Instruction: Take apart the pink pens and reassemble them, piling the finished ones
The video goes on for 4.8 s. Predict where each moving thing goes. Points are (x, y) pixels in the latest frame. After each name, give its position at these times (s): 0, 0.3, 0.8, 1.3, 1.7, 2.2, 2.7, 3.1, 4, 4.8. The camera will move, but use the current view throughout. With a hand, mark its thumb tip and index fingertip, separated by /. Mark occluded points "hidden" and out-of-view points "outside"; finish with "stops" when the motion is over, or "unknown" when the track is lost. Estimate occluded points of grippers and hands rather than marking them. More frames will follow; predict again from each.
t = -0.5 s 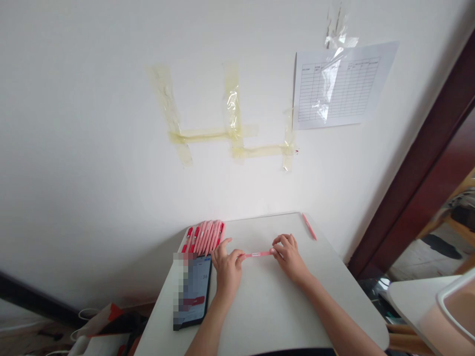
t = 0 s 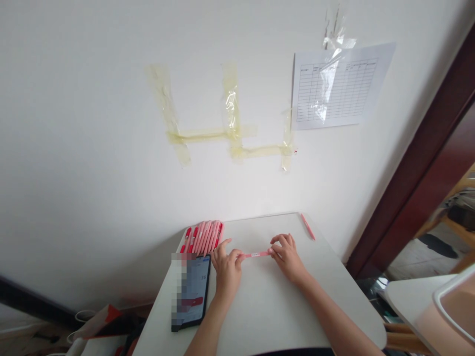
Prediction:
pink pen: (255, 255) (255, 254) (255, 256) (257, 253) (255, 254) (256, 253) (258, 253) (284, 243) (291, 245) (287, 246)
left hand: (240, 254)/(242, 256) (241, 254)/(242, 256) (240, 255)/(242, 258) (241, 252)/(243, 256) (239, 254)/(242, 258) (244, 255)/(244, 257) (248, 256)/(247, 248) (246, 262)/(247, 253) stops
right hand: (270, 250)/(270, 256) (269, 251)/(270, 254) (268, 252)/(269, 257) (271, 248)/(271, 257) (268, 251)/(269, 256) (268, 251)/(266, 247) (266, 252)/(261, 253) (293, 234)/(282, 247) (305, 230)/(300, 248) (304, 229)/(291, 244)

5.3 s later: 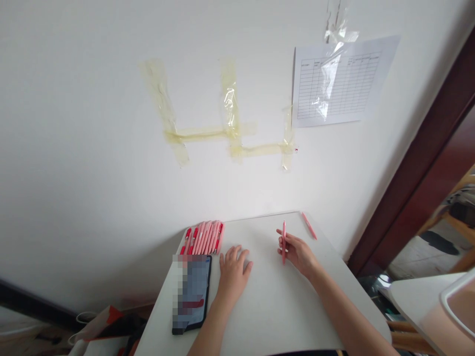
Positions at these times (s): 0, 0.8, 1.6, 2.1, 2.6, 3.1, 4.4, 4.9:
pink pen: (284, 243) (299, 221) (302, 220) (302, 220) (304, 225) stops
pink pen: (220, 237) (220, 237) (220, 237) (220, 237) (220, 237) (220, 237) (244, 238) (260, 249)
left hand: (247, 262)/(249, 253) (247, 263)/(249, 253) (248, 263)/(249, 253) (248, 263)/(249, 253) (248, 262)/(249, 253) (249, 263)/(250, 254) (237, 243)/(239, 246) (250, 255)/(253, 255)
right hand: (285, 237)/(277, 233) (304, 223)/(301, 220) (305, 223)/(303, 223) (306, 224)/(305, 222) (286, 227)/(281, 219) (274, 242)/(270, 232) (277, 241)/(273, 231) (274, 246)/(269, 242)

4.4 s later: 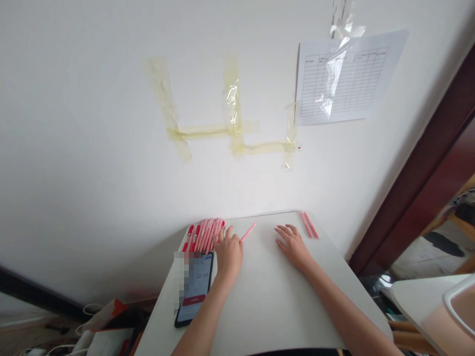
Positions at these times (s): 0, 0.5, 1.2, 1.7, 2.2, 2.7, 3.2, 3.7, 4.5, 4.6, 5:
pink pen: (245, 235) (261, 247) (263, 247) (263, 253) stops
left hand: (238, 241)/(240, 243) (251, 252)/(254, 252) (248, 253)/(251, 253) (244, 258)/(250, 260) (242, 259)/(250, 260) (242, 258)/(249, 262) (247, 256)/(249, 254) (246, 256)/(249, 257) (242, 257)/(249, 261) stops
right hand: (278, 240)/(274, 229) (275, 244)/(270, 241) (279, 244)/(274, 241) (278, 249)/(274, 248) (277, 248)/(273, 249) (277, 248)/(273, 247) (277, 246)/(272, 245) (276, 248)/(271, 245) (275, 248)/(272, 249) stops

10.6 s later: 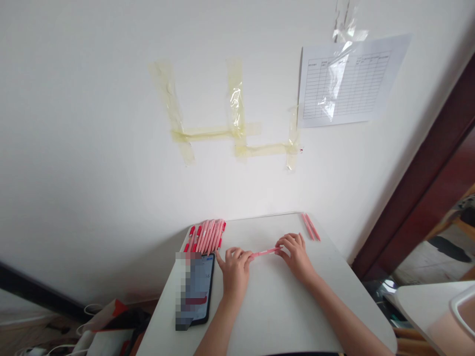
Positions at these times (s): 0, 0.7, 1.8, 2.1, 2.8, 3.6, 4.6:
pink pen: (263, 253) (263, 253) (263, 254) (263, 254) (263, 256) (262, 254) (250, 251)
right hand: (277, 249)/(276, 248) (276, 249)/(275, 248) (275, 253)/(273, 250) (274, 254)/(272, 252) (274, 254)/(273, 253) (277, 252)/(275, 252) (284, 242)/(283, 243)

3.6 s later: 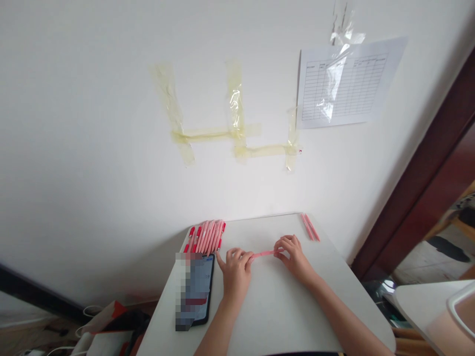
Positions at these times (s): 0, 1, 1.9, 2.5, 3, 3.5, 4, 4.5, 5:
pink pen: (262, 254) (249, 251) (241, 252) (244, 252) (243, 246) stops
pink pen grip section: hidden (277, 242) (277, 242) (277, 243) (274, 250) (267, 259) (267, 258) (271, 252) (271, 251)
left hand: (251, 259)/(255, 255) (241, 258)/(247, 252) (240, 258)/(237, 259) (242, 257)/(239, 259) (251, 260)/(253, 256) (256, 266)/(259, 266) (257, 265)/(259, 265) (252, 262)/(255, 264) (250, 258)/(251, 262)
right hand: (276, 252)/(275, 253) (284, 242)/(283, 243) (284, 243)/(283, 243) (284, 243)/(283, 243) (280, 249)/(279, 249) (275, 254)/(273, 256) (275, 255)/(272, 256) (277, 250)/(276, 250) (277, 249)/(276, 250)

